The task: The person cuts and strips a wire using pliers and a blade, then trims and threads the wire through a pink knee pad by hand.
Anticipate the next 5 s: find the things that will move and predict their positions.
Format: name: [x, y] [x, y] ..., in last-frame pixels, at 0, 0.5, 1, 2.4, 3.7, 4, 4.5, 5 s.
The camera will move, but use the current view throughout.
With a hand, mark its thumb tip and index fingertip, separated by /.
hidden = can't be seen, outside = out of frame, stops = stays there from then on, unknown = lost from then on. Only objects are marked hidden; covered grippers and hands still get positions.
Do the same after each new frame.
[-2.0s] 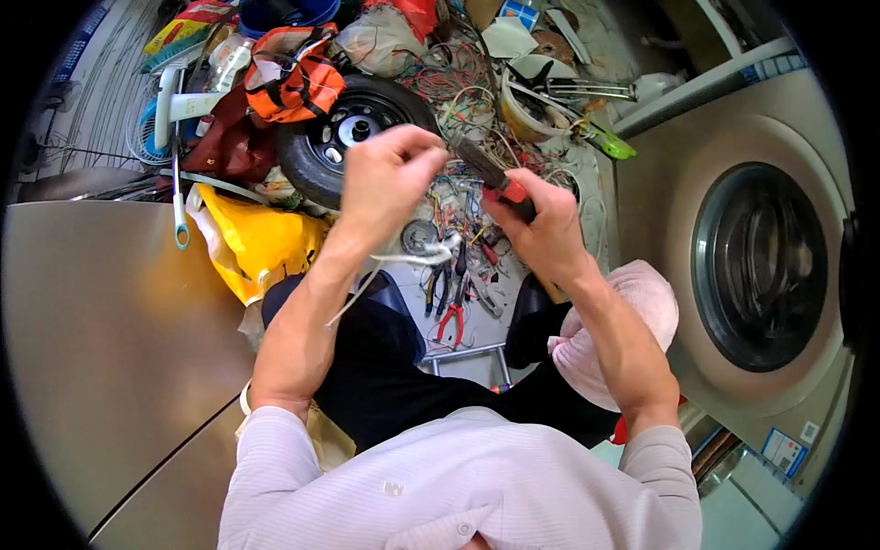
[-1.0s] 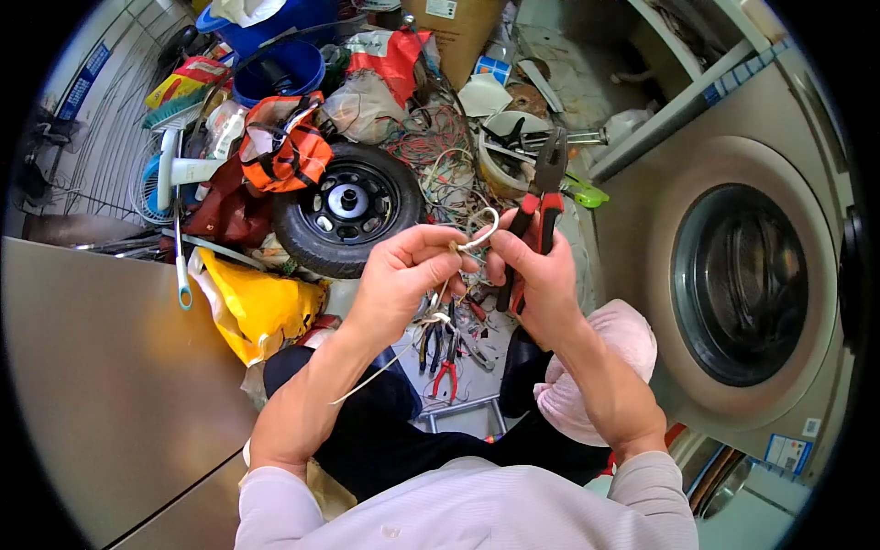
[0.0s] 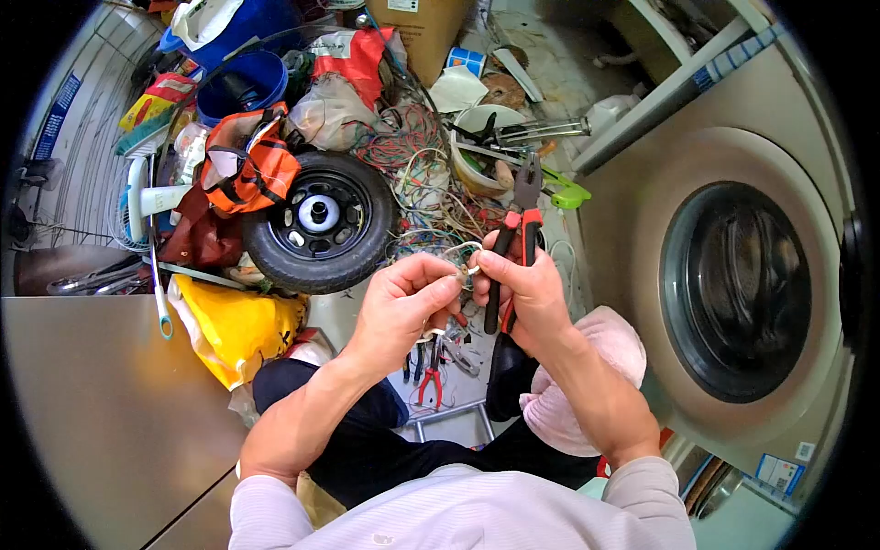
red and black combination pliers: [524, 216] [483, 236] [477, 262] [463, 275] [455, 282] [464, 278] [468, 284] [459, 276]
knotted white wire: [463, 271] [455, 271] [436, 275] [406, 301] [397, 309] [408, 302] [415, 307] [402, 343]
left hand: [452, 279]/[458, 280] [452, 262]/[467, 260] [427, 282]/[431, 274] [394, 261]/[402, 270] [391, 277]/[400, 281] [401, 278]/[406, 283] [401, 284]/[408, 282] [377, 268]/[389, 289]
right hand: [484, 252]/[486, 244] [460, 268]/[455, 276] [465, 295]/[461, 288] [489, 292]/[473, 263] [487, 286]/[471, 257] [500, 282]/[490, 250] [501, 295]/[482, 268] [469, 300]/[463, 274]

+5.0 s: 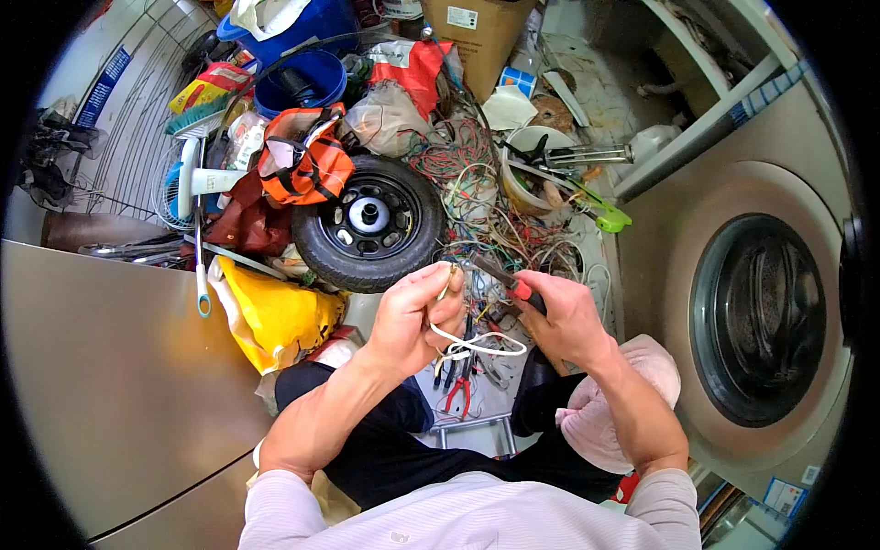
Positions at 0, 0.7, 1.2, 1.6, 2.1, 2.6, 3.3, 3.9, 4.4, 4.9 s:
red and black combination pliers: [513, 283] [518, 289] [517, 292] [529, 279] [658, 289] [625, 463] [597, 488] [607, 365] [581, 280] [578, 279]
knotted white wire: [461, 338] [466, 334] [475, 354] [469, 338] [482, 326] [489, 324] [487, 339] [508, 350] [499, 351] [516, 339]
left hand: [445, 265]/[454, 286] [454, 274]/[461, 292] [469, 314]/[467, 334] [451, 277]/[446, 308] [483, 255]/[479, 277] [499, 263]/[494, 279] [497, 285]/[493, 300] [462, 280]/[473, 306] [489, 304]/[481, 314] [525, 317]/[525, 304]
right hand: [520, 306]/[518, 281] [546, 289]/[536, 253] [517, 316]/[512, 301] [517, 312]/[508, 309] [641, 318]/[638, 302] [616, 471]/[617, 469] [588, 500]/[584, 491] [576, 385]/[568, 379] [540, 318]/[548, 293] [539, 319]/[544, 295]

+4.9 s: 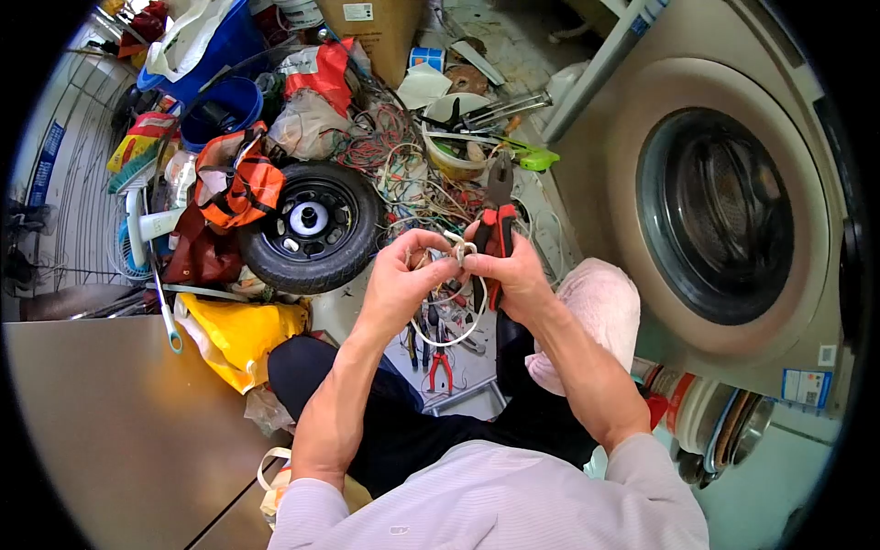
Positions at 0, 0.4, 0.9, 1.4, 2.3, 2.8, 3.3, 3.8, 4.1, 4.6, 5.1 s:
red and black combination pliers: [498, 212] [484, 217] [483, 220] [465, 261] [498, 214] [512, 213] [514, 208] [499, 218] [496, 231] [492, 224] [495, 218]
knotted white wire: [452, 286] [447, 285] [448, 286] [441, 293] [463, 277] [460, 273] [465, 265] [460, 259] [462, 269] [454, 254] [458, 256]
left hand: [455, 262]/[453, 250] [445, 256]/[452, 253] [441, 247]/[448, 250] [440, 250]/[442, 255] [449, 253]/[457, 260] [460, 258]/[469, 262] [462, 267]/[465, 258] [459, 265]/[457, 259] [464, 257]/[466, 257] [445, 243]/[456, 244] [451, 243]/[458, 236]
right hand: [467, 259]/[469, 237] [460, 269]/[456, 247] [458, 270]/[455, 249] [459, 268]/[463, 246] [465, 252]/[472, 236] [479, 251]/[483, 235] [479, 254]/[482, 230] [475, 252]/[483, 236] [476, 251]/[489, 228] [465, 253]/[477, 236] [467, 251]/[470, 243]

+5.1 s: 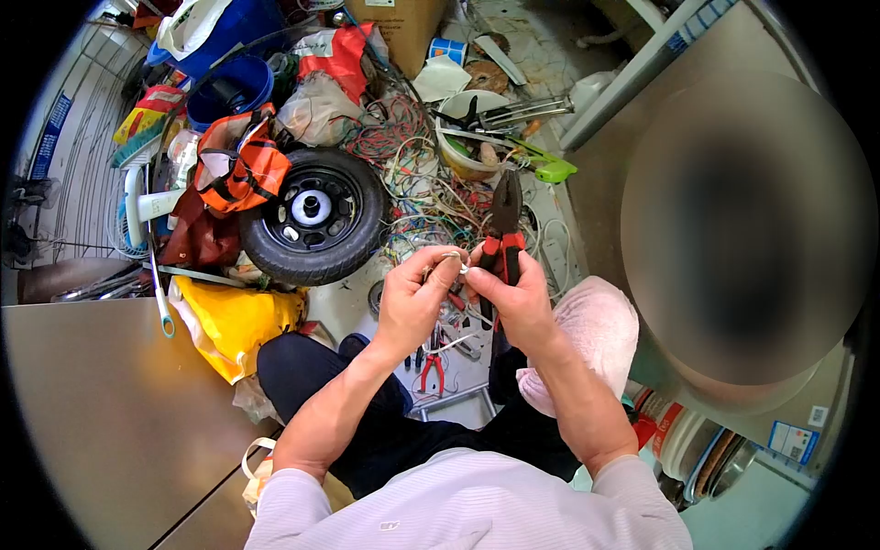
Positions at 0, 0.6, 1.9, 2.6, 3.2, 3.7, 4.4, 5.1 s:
red and black combination pliers: [505, 238] [500, 258] [487, 275] [478, 275] [482, 277] [481, 286] [468, 283] [476, 276]
knotted white wire: [461, 275] [434, 302] [430, 305] [435, 303] [441, 314] [423, 315] [410, 308] [402, 272]
left hand: [454, 261]/[463, 252] [418, 254]/[424, 266] [441, 283]/[438, 272] [424, 275]/[427, 273] [428, 276]/[431, 273] [416, 291]/[413, 288] [404, 295]/[400, 294] [415, 298]/[406, 292]
right hand: [471, 271]/[475, 262] [476, 280]/[482, 277] [512, 291]/[507, 266] [501, 290]/[493, 264] [506, 284]/[494, 256] [507, 299]/[503, 279] [481, 296]/[471, 268] [492, 289]/[486, 261]

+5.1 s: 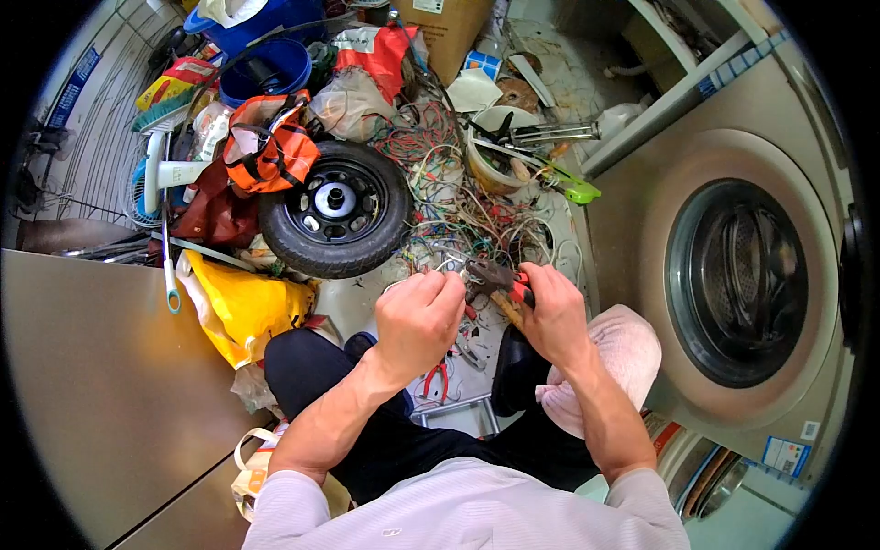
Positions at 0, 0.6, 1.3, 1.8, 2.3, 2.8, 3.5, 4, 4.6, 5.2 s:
red and black combination pliers: [512, 282] [503, 310] [506, 287] [509, 289] [556, 268] [565, 263] [556, 266] [552, 265] [563, 263] [559, 258]
knotted white wire: [450, 268] [467, 271] [470, 315] [471, 319] [490, 316] [504, 298] [501, 315] [501, 301] [502, 310] [493, 299]
left hand: [458, 296]/[453, 288] [464, 283]/[461, 273] [462, 284]/[473, 286] [457, 280]/[472, 286] [490, 305]/[493, 309] [498, 308]/[499, 303] [498, 306]/[506, 316] [505, 307]/[503, 309] [503, 315]/[507, 302] [492, 311]/[501, 287]
right hand: [524, 296]/[524, 268] [487, 334]/[485, 337] [512, 301]/[511, 274] [514, 307]/[509, 276] [513, 298]/[513, 284] [522, 296]/[523, 281] [519, 297]/[519, 286] [517, 297]/[518, 285] [523, 290]/[526, 279] [521, 277]/[522, 276]

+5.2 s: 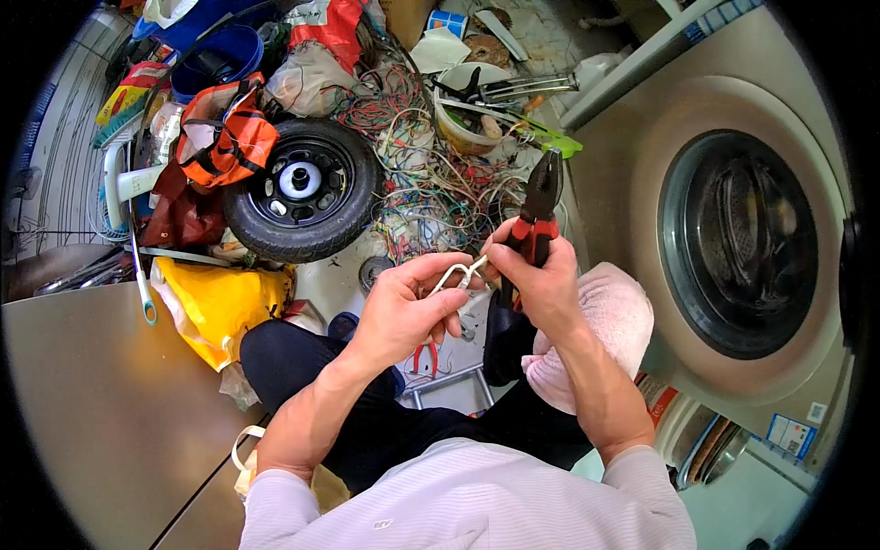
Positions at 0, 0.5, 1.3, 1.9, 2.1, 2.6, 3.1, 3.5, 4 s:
red and black combination pliers: [535, 224] [546, 224] [516, 241] [527, 239] [501, 258] [487, 265] [485, 262] [479, 257] [479, 273]
knotted white wire: [462, 276] [473, 297] [461, 276] [456, 275] [458, 279] [445, 295] [453, 287] [439, 291] [439, 294]
left hand: [461, 291]/[470, 261] [466, 293]/[475, 261] [456, 250]/[460, 262] [441, 244]/[447, 238] [445, 261]/[442, 255] [436, 278]/[429, 270] [441, 273]/[429, 253] [423, 264]/[422, 253] [421, 268]/[428, 260]
right hand: [492, 249]/[494, 248] [503, 246]/[504, 247] [473, 263]/[470, 267] [504, 258]/[513, 246] [506, 269]/[506, 238] [517, 273]/[508, 252] [513, 274]/[511, 266] [509, 272]/[507, 261] [484, 299]/[485, 285]

